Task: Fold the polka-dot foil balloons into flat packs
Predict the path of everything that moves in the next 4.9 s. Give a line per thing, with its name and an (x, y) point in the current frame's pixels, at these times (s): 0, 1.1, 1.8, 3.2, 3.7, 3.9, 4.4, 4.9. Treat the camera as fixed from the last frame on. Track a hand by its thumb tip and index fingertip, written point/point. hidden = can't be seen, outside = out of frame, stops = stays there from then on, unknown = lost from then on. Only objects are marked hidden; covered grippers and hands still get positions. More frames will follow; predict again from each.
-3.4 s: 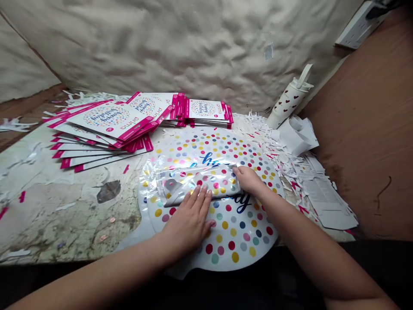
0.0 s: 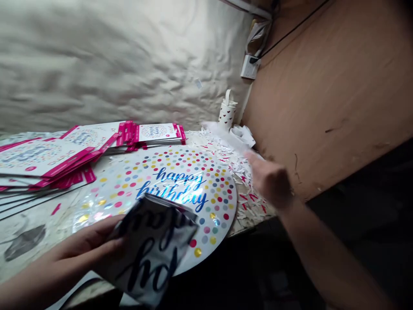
polka-dot foil birthday balloon: (152, 246) (218, 203) (201, 210) (159, 204) (149, 203) (142, 214) hidden hidden
white and pink card envelope: (231, 140) (158, 256) (157, 268) (147, 216) (152, 204) (140, 233) (158, 245) (167, 259)
left hand: (122, 247)/(142, 226) (189, 235)/(192, 228) (183, 225)/(187, 227) (136, 224)/(147, 218) (131, 229)/(115, 194) (128, 245)/(120, 206) (130, 242)/(135, 243) (149, 252)/(139, 284)
right hand: (248, 174)/(240, 163) (218, 206)/(221, 201) (201, 200)/(203, 200) (172, 210)/(173, 183) (161, 220)/(162, 199) (159, 226)/(165, 190) (176, 196)/(175, 194) (158, 244)/(151, 247)

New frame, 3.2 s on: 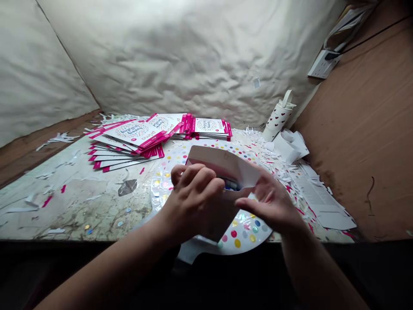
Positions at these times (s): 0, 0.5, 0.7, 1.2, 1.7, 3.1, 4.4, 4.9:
polka-dot foil birthday balloon: (230, 184) (219, 181) (217, 188) hidden hidden (211, 188) hidden hidden
white and pink card envelope: (219, 191) (216, 180) (206, 202) (212, 226) (205, 234) (201, 192) (180, 197) (175, 204)
left hand: (212, 195)/(220, 193) (206, 198)/(197, 167) (208, 209)/(201, 177) (205, 208)/(205, 210) (207, 222)/(198, 244) (207, 202)/(201, 169) (198, 222)/(195, 225) (183, 219)/(186, 215)
right hand: (241, 193)/(241, 170) (227, 199)/(227, 182) (229, 203)/(235, 174) (239, 182)/(235, 181) (214, 219)/(206, 218) (233, 188)/(236, 178) (211, 220)/(210, 224) (218, 220)/(201, 213)

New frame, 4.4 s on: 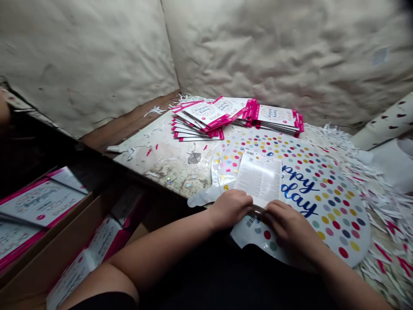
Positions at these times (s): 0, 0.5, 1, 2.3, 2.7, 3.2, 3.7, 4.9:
polka-dot foil birthday balloon: (292, 191) (292, 191) (292, 191) (292, 191) (277, 182) (279, 181) (278, 180) (278, 176)
white and pink card envelope: (259, 179) (252, 184) (269, 183) (225, 98) (238, 98) (238, 98) (223, 107) (209, 105)
left hand: (253, 208)/(248, 209) (243, 200)/(244, 197) (244, 194)/(244, 198) (204, 111)/(211, 106) (249, 203)/(266, 195) (247, 190)/(254, 190) (227, 126)/(225, 113) (252, 179)/(253, 186)
right hand: (268, 212)/(265, 216) (274, 216)/(255, 200) (258, 216)/(251, 205) (317, 182)/(313, 172) (296, 239)/(277, 227) (288, 220)/(286, 226) (286, 221)/(291, 223) (292, 196)/(292, 205)

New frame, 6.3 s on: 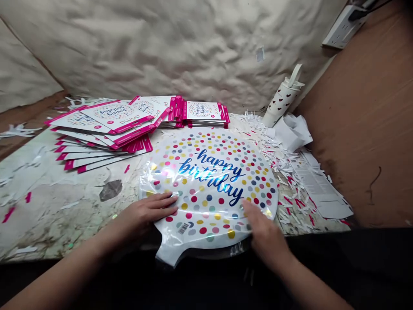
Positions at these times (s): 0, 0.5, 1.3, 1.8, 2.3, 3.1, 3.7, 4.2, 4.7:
polka-dot foil birthday balloon: (210, 185) (209, 169) (209, 172) (203, 169) (180, 152) (201, 130) (204, 196) (205, 199) (202, 201)
left hand: (164, 215)/(180, 209) (158, 169)/(161, 177) (183, 191)/(182, 173) (226, 196)/(214, 171) unknown
right hand: (257, 223)/(240, 201) (264, 173)/(262, 177) (227, 183)/(230, 167) (249, 155)/(262, 149) (174, 188)/(161, 176) (225, 134)/(220, 131) (239, 218)/(224, 209) (233, 222)/(219, 217) (235, 220)/(227, 220)

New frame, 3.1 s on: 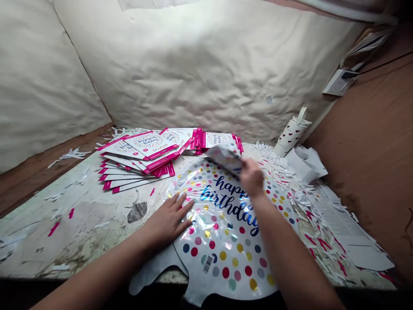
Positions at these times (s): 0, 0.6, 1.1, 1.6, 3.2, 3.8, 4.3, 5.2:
polka-dot foil birthday balloon: (223, 160) (226, 225) (227, 228) (225, 230) (223, 200) (236, 194) (220, 208) (221, 219)
left hand: (191, 222)/(195, 203) (197, 201)/(196, 200) unknown
right hand: (245, 165)/(239, 162) (261, 255)/(247, 241) (255, 258)/(241, 251) (259, 256)/(252, 255) (237, 238)/(224, 228) (277, 167)/(275, 171) (245, 231)/(234, 219) (248, 234)/(252, 206)

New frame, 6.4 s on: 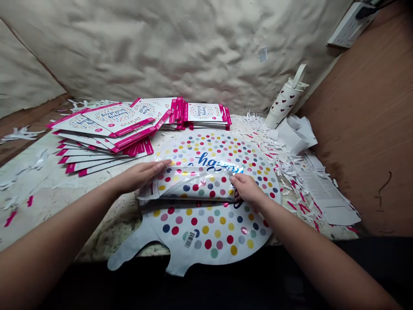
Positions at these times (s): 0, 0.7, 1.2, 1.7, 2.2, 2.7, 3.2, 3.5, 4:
polka-dot foil birthday balloon: (192, 184) (191, 184) (201, 197) (218, 224) (213, 192) (220, 186) (224, 193) (224, 236) (227, 220)
white and pink card envelope: (332, 200) (332, 200) (332, 200) (332, 200) (332, 200) (332, 200) (330, 169) (292, 134) (208, 185)
left hand: (166, 168)/(173, 161) (200, 216)/(201, 190) (191, 207)/(198, 190) (201, 225)/(212, 223) (209, 193)/(200, 200) (214, 193)/(207, 193) (216, 191)/(215, 190) (198, 218)/(208, 209) (203, 196)/(210, 191)
right hand: (229, 178)/(231, 186) (209, 195)/(217, 172) (224, 222)/(215, 207) (235, 230)/(226, 225) (213, 196)/(208, 182) (235, 186)/(235, 168) (340, 190)/(332, 184) (312, 186)/(299, 169) (241, 220)/(233, 209)

